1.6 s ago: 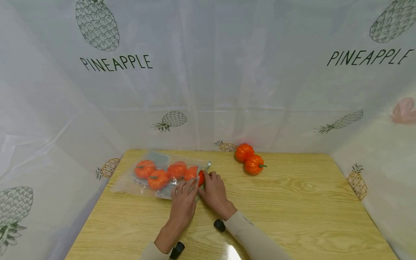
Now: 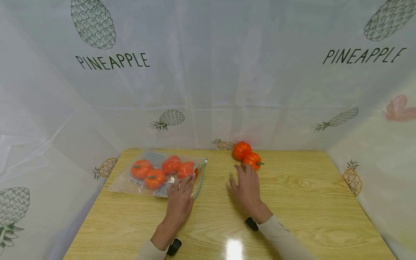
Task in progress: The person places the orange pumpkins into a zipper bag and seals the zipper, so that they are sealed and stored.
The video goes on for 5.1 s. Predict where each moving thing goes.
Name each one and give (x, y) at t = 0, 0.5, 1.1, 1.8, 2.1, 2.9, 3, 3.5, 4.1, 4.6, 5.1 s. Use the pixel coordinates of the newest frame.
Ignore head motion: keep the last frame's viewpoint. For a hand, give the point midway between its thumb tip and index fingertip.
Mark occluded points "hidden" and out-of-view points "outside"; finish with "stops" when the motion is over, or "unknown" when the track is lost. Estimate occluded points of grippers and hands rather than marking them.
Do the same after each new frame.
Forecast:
small orange pumpkin: (252, 162) (252, 162) (251, 162) (250, 165) (234, 176) (199, 186) (197, 186) (194, 187) (194, 186) (193, 186) (179, 182)
right hand: (234, 174) (259, 165) (255, 165) (254, 168) (237, 179) (198, 189) (197, 188) (190, 189) (195, 188) (193, 186) (192, 185)

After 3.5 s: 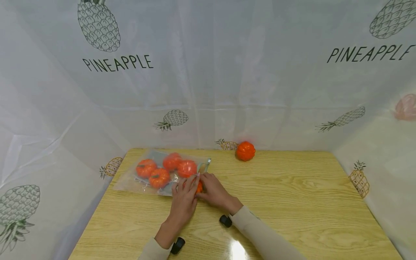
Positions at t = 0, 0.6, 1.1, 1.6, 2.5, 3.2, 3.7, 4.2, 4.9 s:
small orange pumpkin: (197, 186) (197, 186) (196, 186) (182, 182) (175, 184) stops
small orange pumpkin: (245, 151) (245, 151) (245, 151) (245, 151) (245, 151) (246, 151) (245, 150) (246, 151) (223, 174)
right hand: (194, 188) (199, 188) (196, 185) (195, 185) (232, 172) (250, 153) (247, 152) (249, 152) (225, 176)

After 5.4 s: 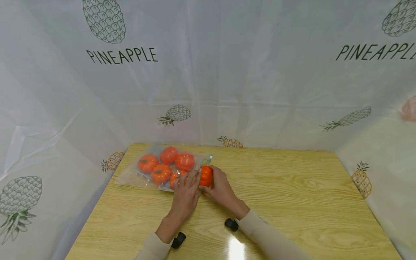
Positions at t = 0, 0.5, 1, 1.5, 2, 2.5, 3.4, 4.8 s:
small orange pumpkin: (205, 176) (199, 172) (197, 171) (195, 167) stops
left hand: (200, 183) (201, 183) (200, 183) (201, 184) (201, 184) (201, 184) (205, 176) (206, 156)
right hand: (205, 178) (200, 173) (203, 175) (202, 173) (202, 173) (208, 171) (218, 165) (214, 158)

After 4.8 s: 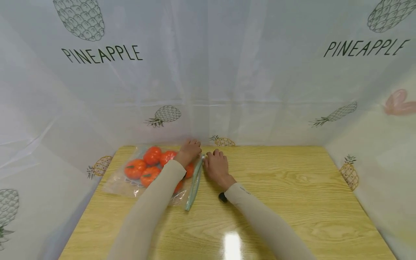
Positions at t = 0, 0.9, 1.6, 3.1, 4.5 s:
right hand: (206, 159) (204, 157) (201, 159) (199, 171) (197, 195)

